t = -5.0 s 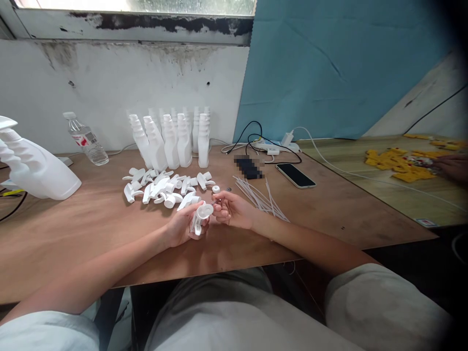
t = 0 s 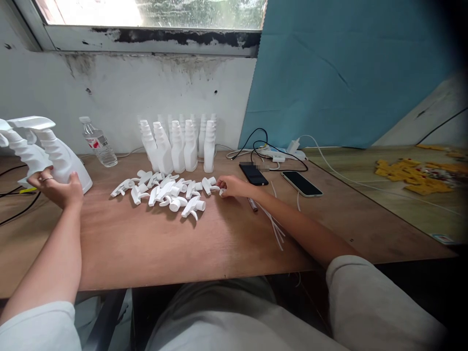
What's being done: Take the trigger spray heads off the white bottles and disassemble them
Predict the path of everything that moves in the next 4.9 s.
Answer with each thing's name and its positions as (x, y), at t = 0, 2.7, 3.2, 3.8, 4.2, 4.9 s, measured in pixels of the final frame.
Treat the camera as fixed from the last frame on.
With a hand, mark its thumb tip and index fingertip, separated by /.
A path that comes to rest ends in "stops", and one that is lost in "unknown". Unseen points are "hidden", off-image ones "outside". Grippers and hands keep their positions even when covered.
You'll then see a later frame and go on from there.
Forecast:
clear-handled screwdriver: (252, 203) (252, 203) (252, 203) (252, 203) (252, 203) (243, 189)
white trigger spray head: hidden (306, 85) (208, 166) (214, 211) (212, 222) (200, 223)
thin white dip tube: hidden (290, 169) (263, 197) (271, 210) (275, 196) hidden
right hand: (223, 197)/(218, 188) (318, 81)/(288, 105) (222, 159)/(241, 171) (222, 199)/(236, 203) (246, 175)/(249, 175) (235, 196)/(235, 191)

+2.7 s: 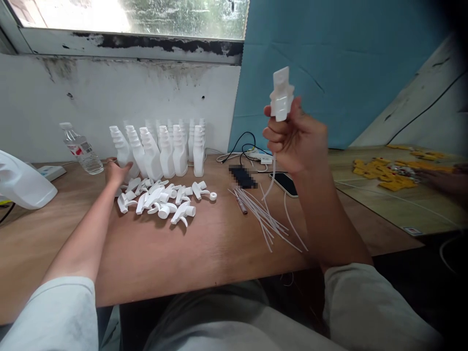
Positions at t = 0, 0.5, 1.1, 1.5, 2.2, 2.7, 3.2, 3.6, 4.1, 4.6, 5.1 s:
clear-handled screwdriver: (241, 204) (241, 204) (241, 204) (241, 204) (231, 193) (226, 218) (223, 236) (221, 214) (224, 214) (228, 226) (225, 249)
white trigger spray head: (282, 95) (194, 172) (202, 217) (201, 228) (189, 230) (192, 231) (190, 230) (194, 235) (192, 237) (189, 233) (188, 232)
thin white dip tube: (273, 174) (248, 201) (258, 214) (263, 198) hidden hidden hidden hidden hidden hidden hidden
left hand: (135, 165)/(118, 162) (136, 134)/(144, 142) (205, 208)/(206, 204) (198, 212)/(203, 214) (198, 210)/(196, 217) (201, 213)/(197, 216) (199, 212)/(196, 216) (204, 215)/(199, 219) (202, 215)/(199, 222) (200, 214)/(196, 219) (199, 212)/(195, 220)
right hand: (292, 91)/(267, 112) (207, 165)/(228, 176) (210, 204)/(224, 208) (235, 178)/(238, 178) (223, 200)/(223, 195) (209, 224)/(213, 223) (208, 242)/(210, 240) (208, 220)/(212, 223) (205, 221)/(221, 219) (206, 219)/(214, 232) (203, 246)/(220, 249)

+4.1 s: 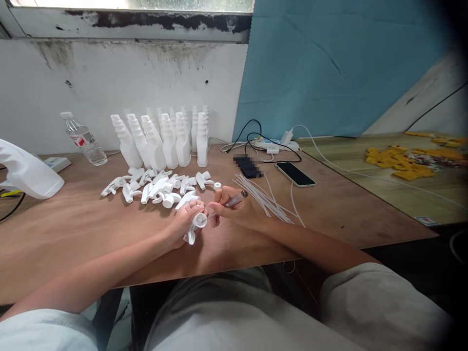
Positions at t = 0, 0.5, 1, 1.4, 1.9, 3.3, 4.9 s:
clear-handled screwdriver: (230, 203) (233, 214) (230, 237) (227, 245) (230, 239) (229, 192) (234, 200)
white trigger spray head: (197, 225) (193, 222) (193, 221) (194, 220) (195, 218) (200, 224) (123, 215)
small white gasket ring: (200, 220) (197, 216) (196, 214) (197, 213) (198, 212) (222, 207) (225, 209)
left hand: (207, 204)/(203, 211) (204, 203)/(201, 208) (203, 202)/(200, 209) (203, 201)/(199, 207) (203, 201)/(201, 208) (207, 205)/(204, 207) (130, 200)/(128, 200)
right hand: (210, 209)/(226, 208) (210, 207)/(219, 220) (207, 234)/(225, 237) (203, 236)/(219, 238) (209, 225)/(227, 235) (218, 177)/(226, 195) (228, 210)/(227, 211)

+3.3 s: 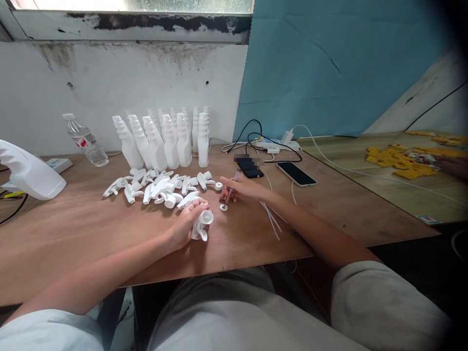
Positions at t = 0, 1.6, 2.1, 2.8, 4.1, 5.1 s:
clear-handled screwdriver: (231, 191) (236, 200) stops
white trigger spray head: (203, 223) (126, 215) stops
white plastic bottle: (34, 175) (34, 175) (34, 175) (38, 170) (229, 161) (145, 143)
white trigger spray head: hidden hidden hidden hidden (286, 76) outside
small white gasket ring: (224, 207) (226, 209) (219, 182) stops
left hand: (209, 205)/(206, 207) (132, 200)/(130, 201) (96, 178)/(91, 172) (73, 182)/(23, 177) (209, 168)/(206, 160) (122, 138)/(127, 149)
right hand: (220, 176)/(228, 195) (230, 209)/(229, 210) (225, 184)/(223, 182) (228, 183)/(225, 181) (259, 98)/(250, 117) outside

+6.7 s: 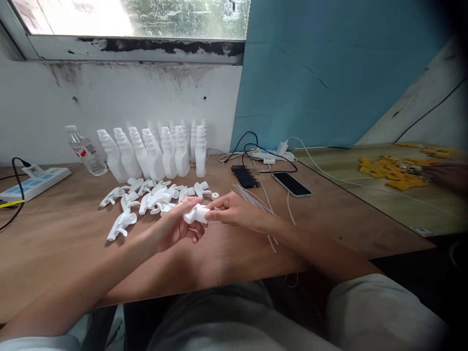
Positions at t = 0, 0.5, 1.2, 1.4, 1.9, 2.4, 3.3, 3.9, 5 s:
clear-handled screwdriver: (231, 212) (231, 212) (230, 204) (229, 225) (228, 243) (229, 223) (226, 218) (225, 213) hidden
white trigger spray head: (197, 214) (196, 231) (191, 235) (193, 234) (193, 234) (193, 233) (195, 240) (193, 234) (193, 232)
thin white dip tube: (256, 218) (261, 203) hidden hidden hidden hidden hidden hidden hidden
small white gasket ring: hidden hidden hidden hidden (196, 231) (196, 229) (200, 240) (197, 231) (219, 184)
left hand: (199, 199)/(204, 203) (201, 217)/(203, 217) (204, 218)/(201, 230) (203, 217)/(201, 227) (204, 219)/(198, 228) (205, 219)/(204, 229) (209, 227)/(206, 229) (205, 221)/(200, 227) (204, 220)/(197, 226)
right hand: (203, 220)/(206, 224) (230, 190)/(231, 182) (217, 212)/(223, 209) (211, 230)/(213, 230) (211, 235)/(220, 243) (210, 222)/(222, 225) (209, 223)/(220, 224) (211, 215)/(221, 219) (227, 180)/(224, 184)

